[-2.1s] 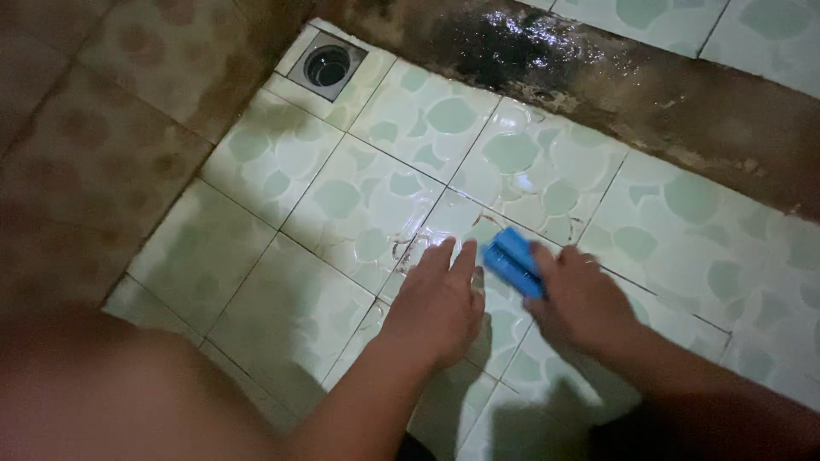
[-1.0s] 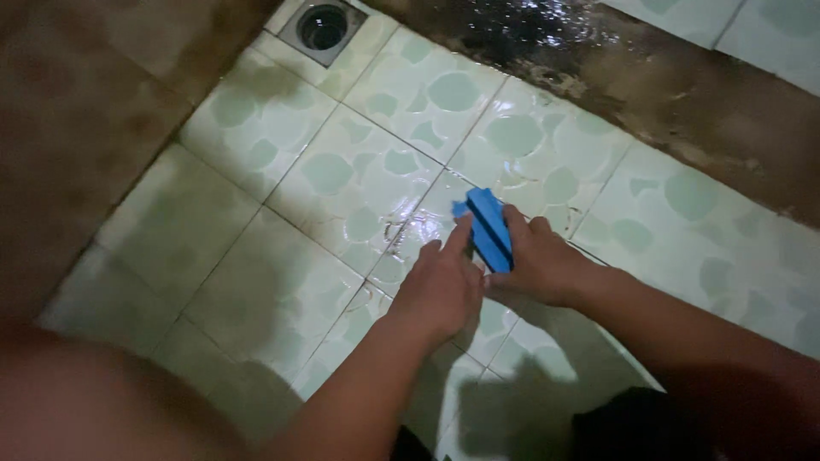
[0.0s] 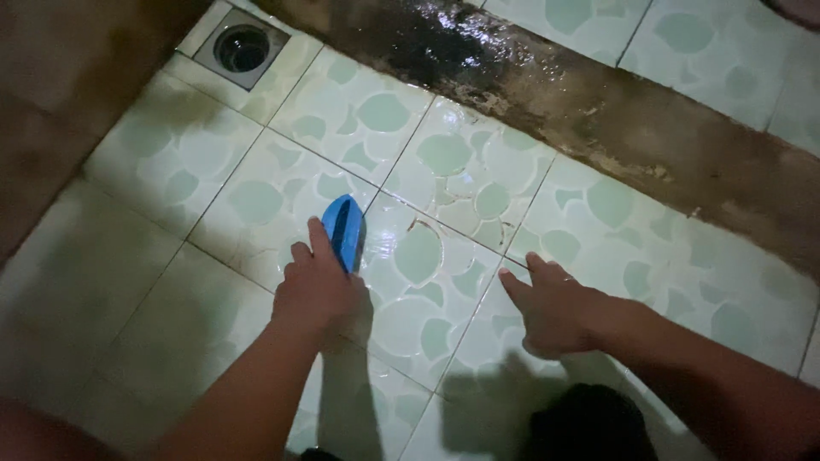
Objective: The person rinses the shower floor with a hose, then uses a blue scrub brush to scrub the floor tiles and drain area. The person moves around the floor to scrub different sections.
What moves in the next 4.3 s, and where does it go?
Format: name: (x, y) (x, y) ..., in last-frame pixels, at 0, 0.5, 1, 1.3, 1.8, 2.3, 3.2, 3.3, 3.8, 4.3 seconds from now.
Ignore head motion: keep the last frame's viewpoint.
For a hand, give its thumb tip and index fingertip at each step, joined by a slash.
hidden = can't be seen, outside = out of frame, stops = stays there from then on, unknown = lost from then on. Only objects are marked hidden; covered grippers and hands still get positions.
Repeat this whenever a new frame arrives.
blue scrub brush: (341, 236) (450, 241) (429, 165) (337, 201) (358, 257) (341, 217) (246, 244) (246, 244) (252, 247) (384, 184)
left hand: (358, 279)/(312, 219) (438, 283)/(429, 229) (436, 209)/(409, 148) (357, 242)/(315, 193) (375, 297)/(333, 250) (360, 259)/(322, 215) (271, 283)/(226, 245) (269, 283)/(227, 245) (282, 284)/(235, 251) (396, 226)/(367, 180)
right hand: (536, 337)/(509, 269) (553, 318)/(519, 254) (554, 295)/(509, 249) (554, 307)/(514, 254) (532, 301)/(515, 253) (499, 307)/(464, 250) (494, 308)/(464, 249) (504, 304)/(461, 249) (485, 290)/(451, 238) (504, 304)/(464, 240)

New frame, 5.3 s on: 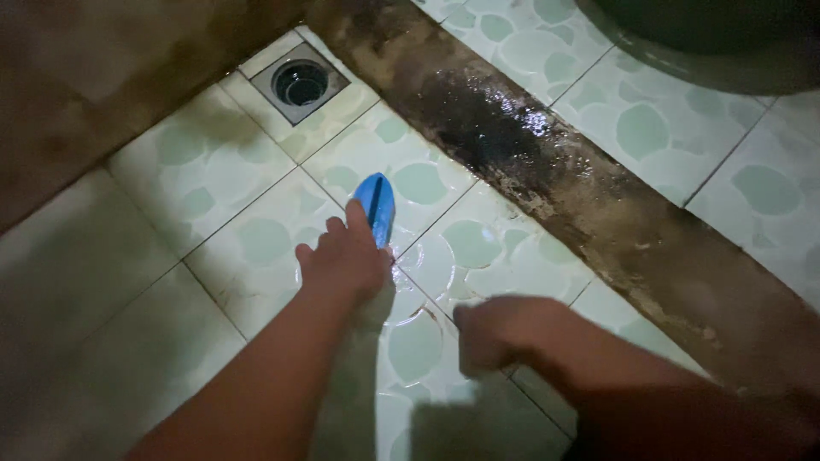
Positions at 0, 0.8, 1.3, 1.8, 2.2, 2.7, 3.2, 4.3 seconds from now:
blue scrub brush: (372, 213) (290, 219) (349, 185) (269, 225) (373, 189) (266, 156) (316, 158) (207, 155)
left hand: (387, 258)/(353, 211) (309, 265)/(271, 211) (361, 227)/(330, 180) (294, 262)/(250, 224) (378, 234)/(359, 186) (289, 194)/(247, 152) (333, 198)/(298, 155) (242, 186)/(182, 157)
right hand: (478, 368)/(462, 291) (420, 264)/(417, 200) (434, 255)/(432, 198) (441, 230)/(438, 173) (436, 241)/(431, 182) (445, 247)/(435, 196) (449, 256)/(434, 189) (443, 255)/(430, 190)

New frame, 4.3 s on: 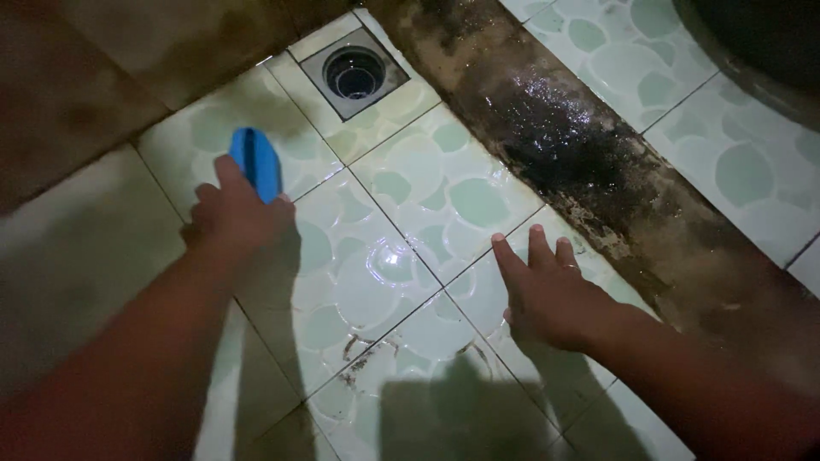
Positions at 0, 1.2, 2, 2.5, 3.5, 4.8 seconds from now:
blue scrub brush: (255, 166) (207, 207) (331, 232) (203, 248) (112, 224) (100, 225)
left hand: (288, 206)/(228, 165) (245, 239)/(175, 206) (344, 281)/(312, 220) (236, 285)/(175, 243) (163, 256)/(82, 226) (148, 257)/(66, 223)
right hand: (507, 315)/(498, 236) (502, 333)/(496, 244) (503, 317)/(503, 240) (489, 284)/(496, 238) (345, 281)/(329, 218) (308, 245)/(286, 182)

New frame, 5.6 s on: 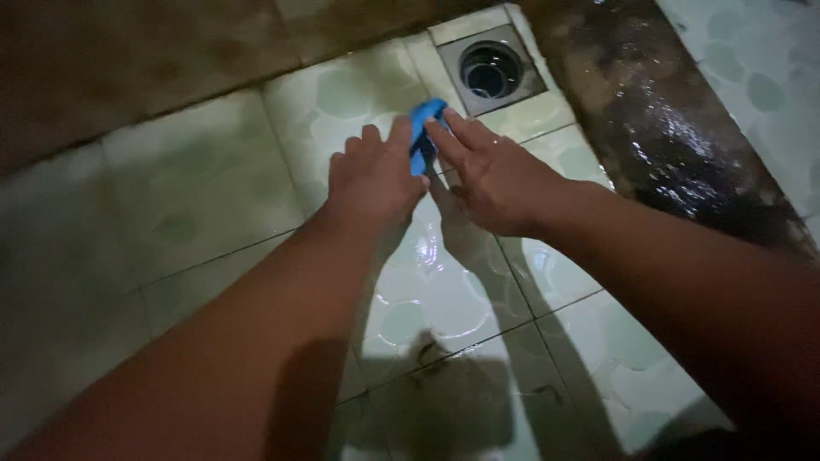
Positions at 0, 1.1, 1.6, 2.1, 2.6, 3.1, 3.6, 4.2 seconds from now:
blue scrub brush: (423, 136) (422, 103) (301, 106) (306, 151) (337, 164) (267, 228) (387, 251) (328, 315)
left hand: (423, 187)/(402, 122) (434, 152)/(402, 99) (335, 146)/(276, 101) (342, 189)/(288, 154) (361, 205)/(316, 163) (303, 264)/(236, 228) (413, 286)/(363, 245) (375, 353)/(297, 339)
right hand: (458, 194)/(439, 125) (455, 243)/(438, 160) (462, 248)/(447, 161) (452, 239)/(434, 162) (452, 191)/(426, 120) (452, 214)/(418, 143) (444, 258)/(380, 198) (474, 249)/(396, 194)

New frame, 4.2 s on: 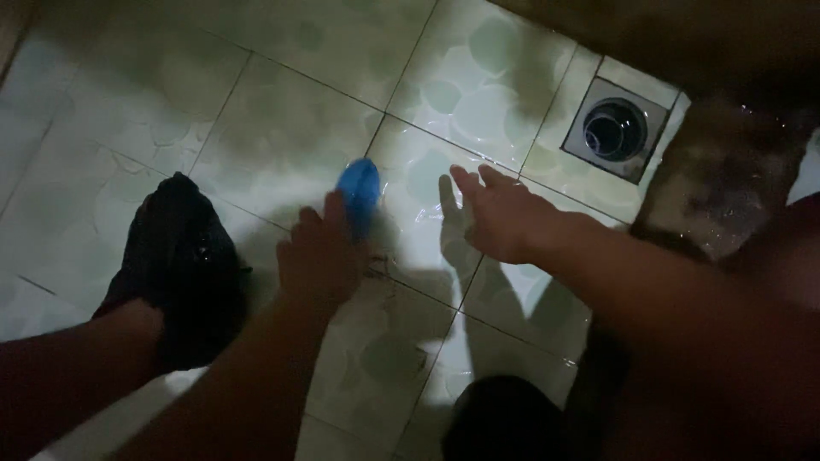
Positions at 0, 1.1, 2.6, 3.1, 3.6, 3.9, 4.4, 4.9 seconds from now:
blue scrub brush: (356, 200) (364, 177) (234, 159) (349, 137) (339, 125) (267, 122) (230, 153) (228, 149)
left hand: (363, 246)/(329, 197) (374, 222)/(342, 174) (261, 197)/(212, 159) (355, 177)/(327, 125) (348, 166)/(317, 113) (289, 167)/(234, 110) (257, 193)/(203, 151) (258, 195)/(202, 147)
right hand: (473, 240)/(459, 165) (467, 248)/(445, 177) (430, 247)/(417, 180) (453, 252)/(446, 183) (452, 253)/(449, 185) (445, 252)/(442, 186) (421, 262)/(410, 206) (436, 276)/(410, 210)

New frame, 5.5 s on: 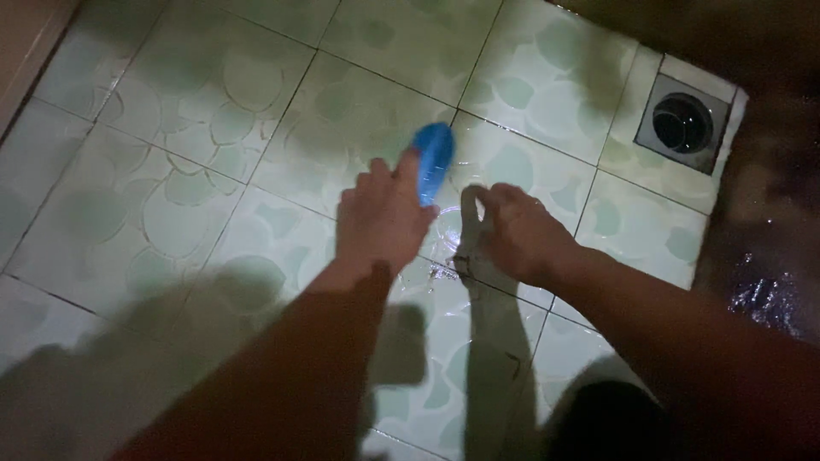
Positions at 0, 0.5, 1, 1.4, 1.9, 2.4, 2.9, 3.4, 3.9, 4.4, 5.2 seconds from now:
blue scrub brush: (428, 164) (370, 160) (263, 178) (404, 183) (282, 150) (136, 207) (319, 191) (84, 196) (173, 193) (168, 154) (313, 212)
left hand: (432, 213)/(408, 151) (387, 204)/(346, 152) (300, 215)/(240, 175) (413, 230)/(377, 172) (320, 190)/(259, 146) (195, 234)/(109, 210) (341, 236)/(292, 176) (148, 226)/(57, 207) (217, 230)/(148, 196) (213, 198)/(144, 160) (339, 252)/(281, 202)
right hand: (483, 246)/(471, 193) (488, 225)/(491, 167) (465, 222)/(476, 167) (456, 215)/(469, 164) (444, 221)/(459, 166) (428, 220)/(441, 163) (408, 224)/(420, 167) (403, 230)/(412, 175) (376, 254)/(379, 197) (365, 259)/(373, 199) (392, 239)/(407, 185)

